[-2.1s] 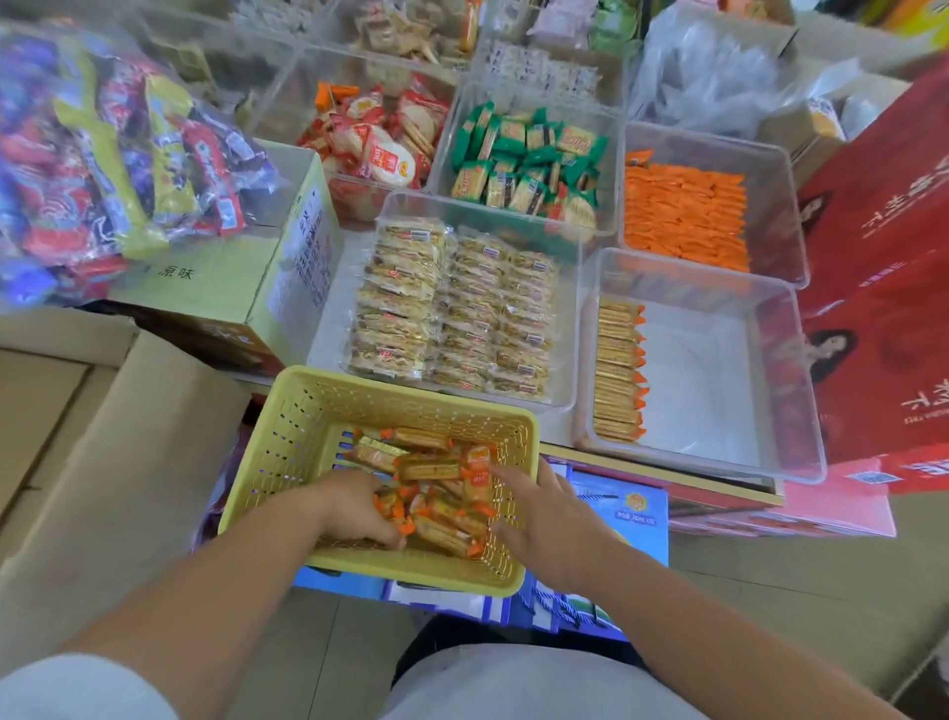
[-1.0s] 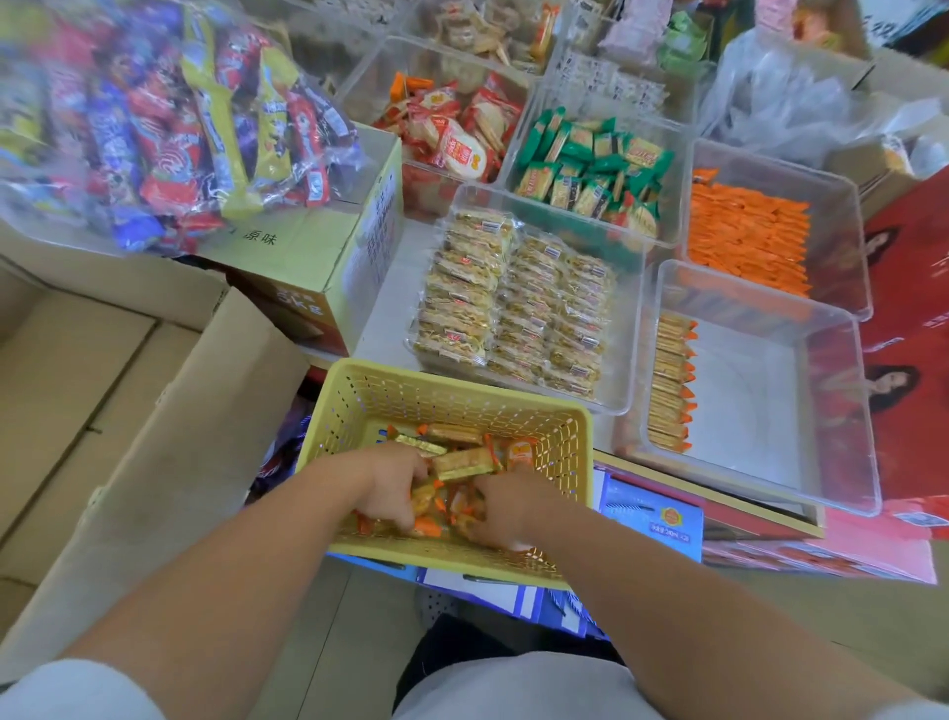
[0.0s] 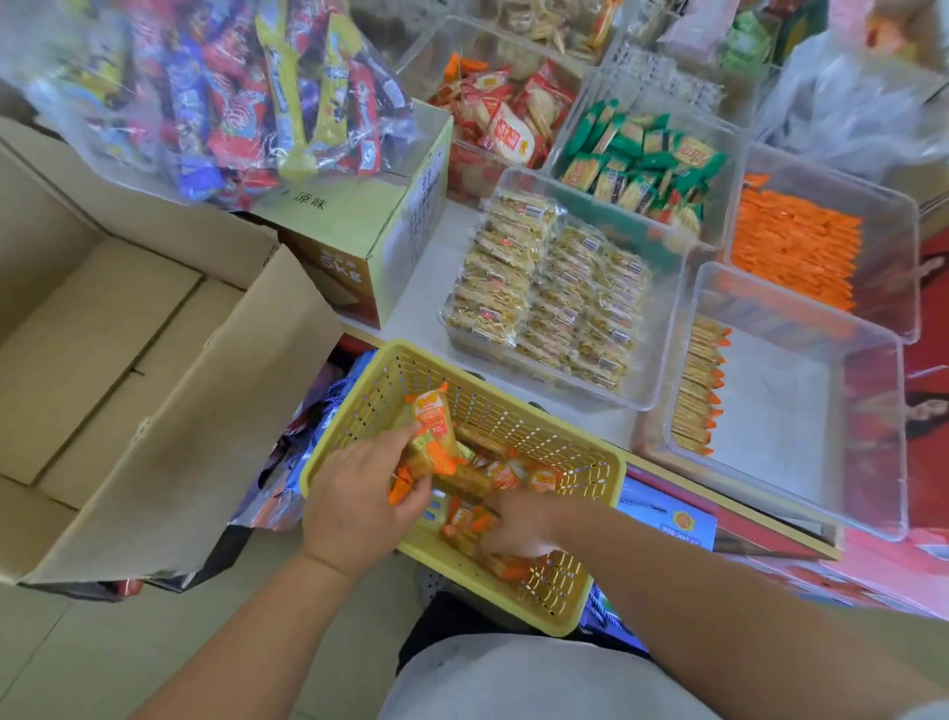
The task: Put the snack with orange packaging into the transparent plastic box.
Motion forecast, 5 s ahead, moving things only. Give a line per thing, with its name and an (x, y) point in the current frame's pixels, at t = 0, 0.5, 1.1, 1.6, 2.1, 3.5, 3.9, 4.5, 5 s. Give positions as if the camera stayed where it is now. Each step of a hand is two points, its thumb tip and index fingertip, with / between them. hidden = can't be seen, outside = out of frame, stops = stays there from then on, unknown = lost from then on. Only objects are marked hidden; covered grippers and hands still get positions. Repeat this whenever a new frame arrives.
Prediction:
bunch of orange-wrapped snacks: (424, 442) (452, 417) (846, 473) outside (904, 432) (766, 420) (770, 421) (837, 452) (831, 447)
bunch of orange-wrapped snacks: (480, 534) (545, 453) (822, 457) (888, 460) (870, 431) (734, 467) (724, 460) (754, 465) (754, 465)
left hand: (425, 474)/(415, 430) (465, 457)/(453, 426) (803, 521)/(774, 436) (881, 520)/(924, 465) (829, 466)/(817, 439) (734, 448)/(708, 415) (736, 447)/(719, 426) (785, 422)/(752, 418) (736, 429)/(747, 415)
right hand: (472, 546)/(488, 516) (533, 441)/(513, 449) (790, 442)/(713, 436) (868, 445)/(779, 430) (845, 430)/(794, 404) (724, 466)/(706, 435) (719, 467)/(705, 431) (798, 409)/(747, 398) (773, 432)/(752, 410)

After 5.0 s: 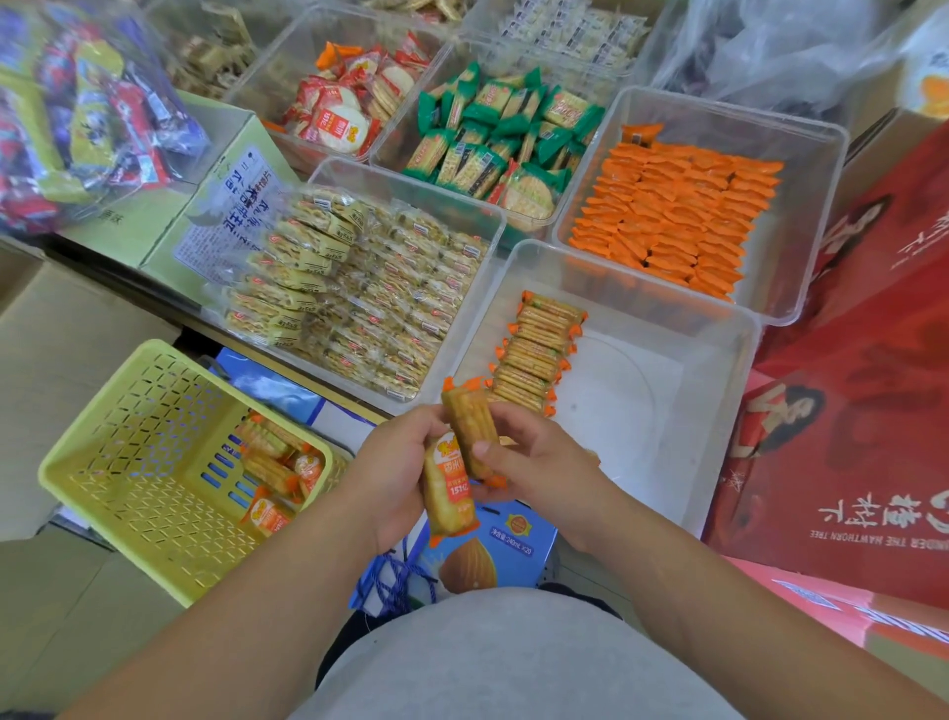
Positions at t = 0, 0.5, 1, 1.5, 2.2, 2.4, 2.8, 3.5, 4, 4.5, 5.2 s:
bunch of orange-wrapped snacks: (458, 463) (464, 424) (587, 391) (570, 427) (569, 425) (570, 425) (567, 421) (580, 428) stops
bunch of orange-wrapped snacks: hidden hidden hidden hidden hidden hidden hidden (239, 462) (276, 460) (255, 503) (278, 530)
left hand: (444, 435)/(483, 418) (420, 355)/(445, 376) (487, 444)/(448, 379) (480, 474)/(439, 383) (484, 482)/(439, 386) (484, 483)/(438, 388) (483, 482)/(439, 388) (235, 459)/(244, 427) (275, 486)/(275, 413) (278, 517)/(281, 490) (274, 552)/(304, 515)
right hand: (475, 440)/(460, 414) (436, 460)/(452, 410) (581, 422)/(596, 386) (573, 447)/(576, 412) (581, 442)/(593, 409) (570, 443)/(598, 409) (557, 432)/(596, 408) (361, 472)/(389, 427) (292, 525)/(303, 467) (306, 523)/(316, 463) (311, 522)/(323, 463)

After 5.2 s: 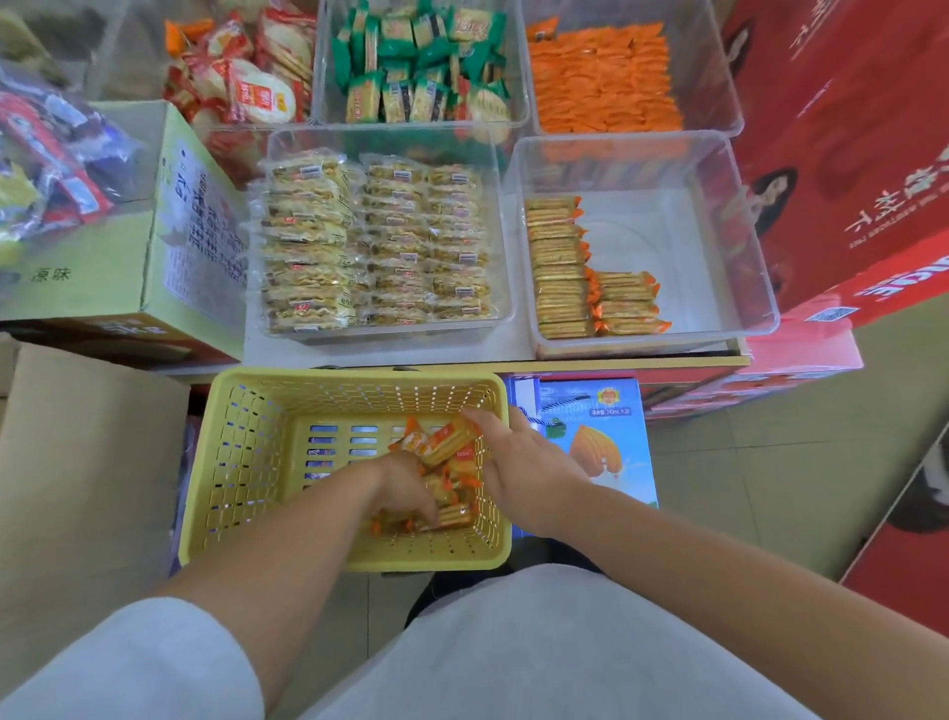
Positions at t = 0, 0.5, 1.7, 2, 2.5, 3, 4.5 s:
bunch of orange-wrapped snacks: (423, 509) (374, 451) (630, 323) (620, 306) (622, 222) (591, 274) (603, 257)
left hand: (439, 524)/(432, 487) (390, 487)/(378, 444) (662, 245)/(646, 268) (673, 246)/(650, 263) (601, 312)/(527, 281) (603, 341)/(515, 297) (506, 375)/(480, 359)
right hand: (489, 455)/(466, 403) (466, 471)/(462, 403) (676, 290)/(633, 261) (677, 278)/(617, 233) (634, 233)/(646, 202) (598, 260)/(596, 235) (623, 253)/(613, 225)

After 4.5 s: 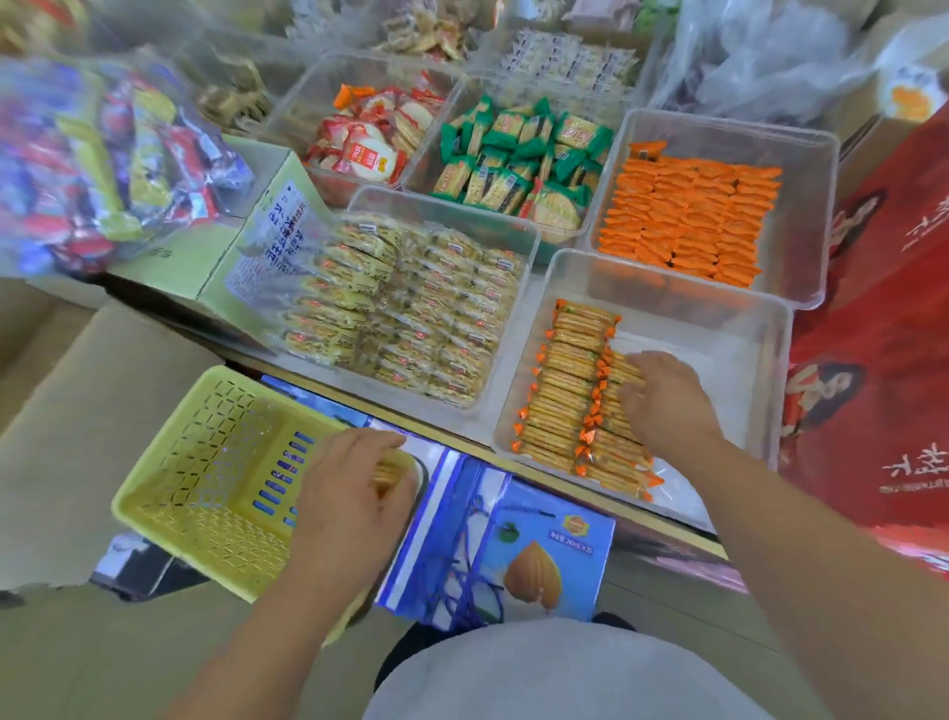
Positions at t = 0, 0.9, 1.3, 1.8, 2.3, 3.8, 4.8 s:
bunch of orange-wrapped snacks: (385, 477) (369, 514) (371, 524) (371, 519) (338, 510) (565, 491) (678, 336)
left hand: (409, 468)/(400, 443) (370, 482)/(364, 497) (392, 511)/(386, 515) (403, 502)/(409, 504) (371, 508)/(377, 476) (563, 436)/(546, 423) (640, 378)/(626, 332)
right hand: (625, 389)/(630, 358) (379, 511)/(399, 479) (387, 511)/(393, 488) (387, 511)/(390, 490) (367, 498)/(366, 493) (556, 464)/(520, 453) (665, 373)/(697, 328)

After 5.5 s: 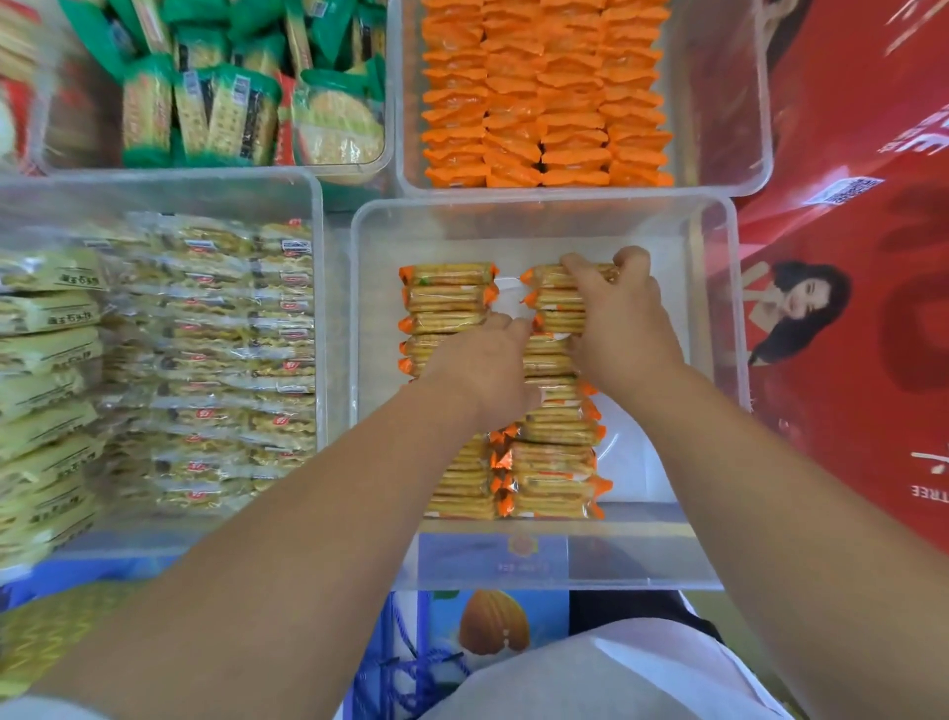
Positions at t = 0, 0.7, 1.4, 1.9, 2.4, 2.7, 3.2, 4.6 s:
bunch of orange-wrapped snacks: (566, 297) (550, 294) (530, 295) stops
left hand: (544, 384)/(526, 311) (432, 418)/(384, 329) (440, 426)/(397, 366) (438, 425)/(398, 367) (448, 412)/(398, 353) (444, 408)/(396, 353) (439, 403)/(393, 354) (436, 400)/(368, 309)
right hand: (587, 331)/(570, 257) (563, 281)/(588, 252) (519, 301)/(568, 250) (468, 345)/(506, 272) (482, 359)/(506, 281) (492, 413)/(520, 332) (581, 352)/(620, 344) (460, 384)/(484, 289)

